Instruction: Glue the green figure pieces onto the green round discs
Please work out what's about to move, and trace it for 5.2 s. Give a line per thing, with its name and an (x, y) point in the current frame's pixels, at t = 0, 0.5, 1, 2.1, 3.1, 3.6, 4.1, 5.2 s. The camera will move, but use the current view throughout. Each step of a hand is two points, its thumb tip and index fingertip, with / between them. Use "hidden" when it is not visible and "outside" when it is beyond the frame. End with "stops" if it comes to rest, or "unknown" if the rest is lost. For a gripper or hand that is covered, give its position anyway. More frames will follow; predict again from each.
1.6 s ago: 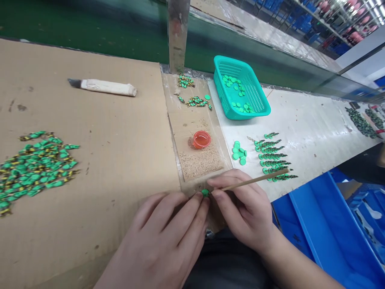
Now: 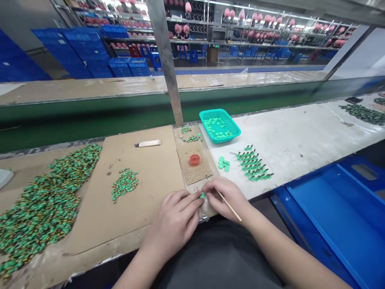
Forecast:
thin wooden glue applicator stick: (227, 203) (225, 213) (219, 211) (217, 220) (223, 193) (208, 187) (228, 179) (225, 179)
green round disc: (203, 195) (199, 205) (200, 207) hidden (205, 193) (203, 197) (205, 193) (207, 194)
green and gold figure piece: hidden hidden hidden (174, 227) (199, 193) (183, 196) (201, 191) (205, 192)
left hand: (196, 208)/(205, 202) (197, 224)/(202, 214) (65, 215)/(48, 228) (160, 232)/(162, 227) (194, 194)/(200, 196) (178, 196)/(181, 197) (197, 194)/(202, 194) (202, 196)/(205, 195)
right hand: (208, 194)/(203, 195) (205, 204)/(201, 206) (199, 211)/(201, 207) (177, 224)/(178, 231) (225, 185)/(212, 174) (204, 199)/(201, 200) (226, 182)/(227, 180) (220, 188)/(219, 191)

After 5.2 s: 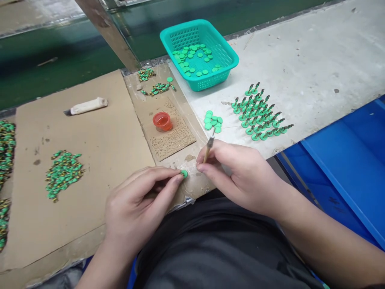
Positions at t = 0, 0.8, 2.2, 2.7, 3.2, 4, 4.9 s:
thin wooden glue applicator stick: (208, 150) (209, 144) (194, 151) (207, 136) (188, 143) (178, 144) (213, 168)
right hand: (199, 167)/(199, 171) (179, 173)/(190, 178) (176, 171)/(175, 176) (185, 161)/(200, 172) (170, 171)/(183, 179) (169, 169)/(171, 174) (189, 175)/(202, 189)

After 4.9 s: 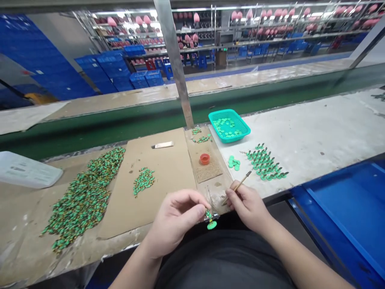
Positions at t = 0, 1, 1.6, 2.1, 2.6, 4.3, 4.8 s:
thin wooden glue applicator stick: (237, 187) (302, 210) (303, 210) (295, 215) (264, 187) (216, 145) (216, 145)
left hand: (214, 205)/(209, 212) (255, 138)/(250, 138) (237, 152)/(235, 155) (234, 163)/(228, 167) (206, 194)/(208, 192) unknown
right hand: (224, 188)/(229, 202) (290, 204)/(291, 220) (292, 204)/(290, 223) (286, 210)/(277, 224) (262, 194)/(252, 172) (201, 149)/(205, 157) (201, 149)/(204, 157)

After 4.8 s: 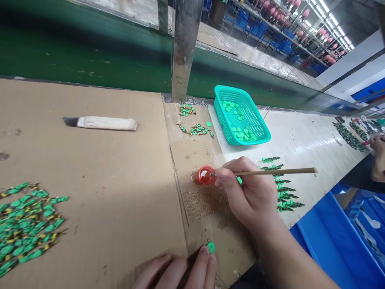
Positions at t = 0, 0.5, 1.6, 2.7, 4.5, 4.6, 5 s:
thin wooden glue applicator stick: (262, 173) outside outside (293, 274) (274, 163) (307, 191) (307, 272)
right hand: (219, 169)/(220, 184) (248, 272)/(239, 278) (231, 267)/(232, 278) (229, 253)/(226, 262) (225, 176)/(230, 190) (233, 198)/(239, 209) (234, 262)/(239, 277)

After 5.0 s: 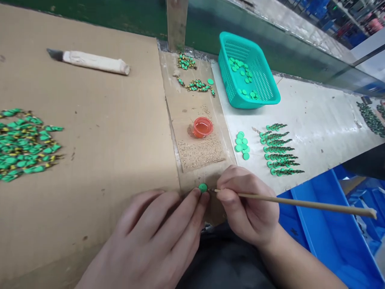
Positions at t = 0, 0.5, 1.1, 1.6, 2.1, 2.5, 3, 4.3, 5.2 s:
thin wooden glue applicator stick: (289, 201) (281, 198) (285, 195) (285, 193) (280, 201) (281, 198) (279, 197) (272, 210) (239, 227)
green round disc: (203, 187) (203, 188) (203, 188) (204, 188) (203, 188) (203, 188) (203, 188) (197, 195) (208, 195)
right hand: (217, 195)/(221, 207) (210, 195)/(216, 205) (213, 194)/(219, 205) (213, 192)/(220, 204) (210, 193)/(216, 204) (212, 192)/(217, 203) (216, 191)/(211, 196) (251, 203)/(243, 201) (210, 217)/(212, 210)

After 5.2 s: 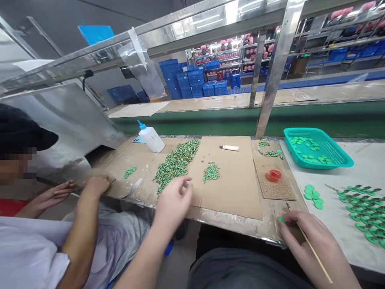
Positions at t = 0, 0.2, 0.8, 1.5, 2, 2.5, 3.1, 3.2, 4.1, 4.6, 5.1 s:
thin wooden glue applicator stick: (307, 240) (315, 242) (353, 269) (332, 247) (328, 235) (332, 203) (325, 210) (329, 213) (326, 216) (329, 217) (322, 218)
green and gold figure piece: hidden hidden (191, 179) (283, 216) (276, 208) (288, 206) (289, 210) (290, 210) (295, 216) hidden hidden
left hand: (190, 186)/(193, 183) (179, 185)/(181, 183) (195, 173)/(187, 178) (288, 215)/(275, 211) (274, 206)/(272, 210) (284, 205)/(289, 209) (285, 208)/(292, 211) (285, 209)/(293, 213) (291, 213)/(293, 216) stops
right hand: (281, 221)/(283, 220) (283, 223)/(289, 224) (310, 229)/(298, 227) (289, 223)/(286, 232) (329, 227)/(302, 196) (318, 208)/(324, 193) (316, 213)/(313, 218) (317, 214)/(315, 220) (298, 213)/(302, 224) (296, 213)/(300, 221) (294, 214)/(297, 223)

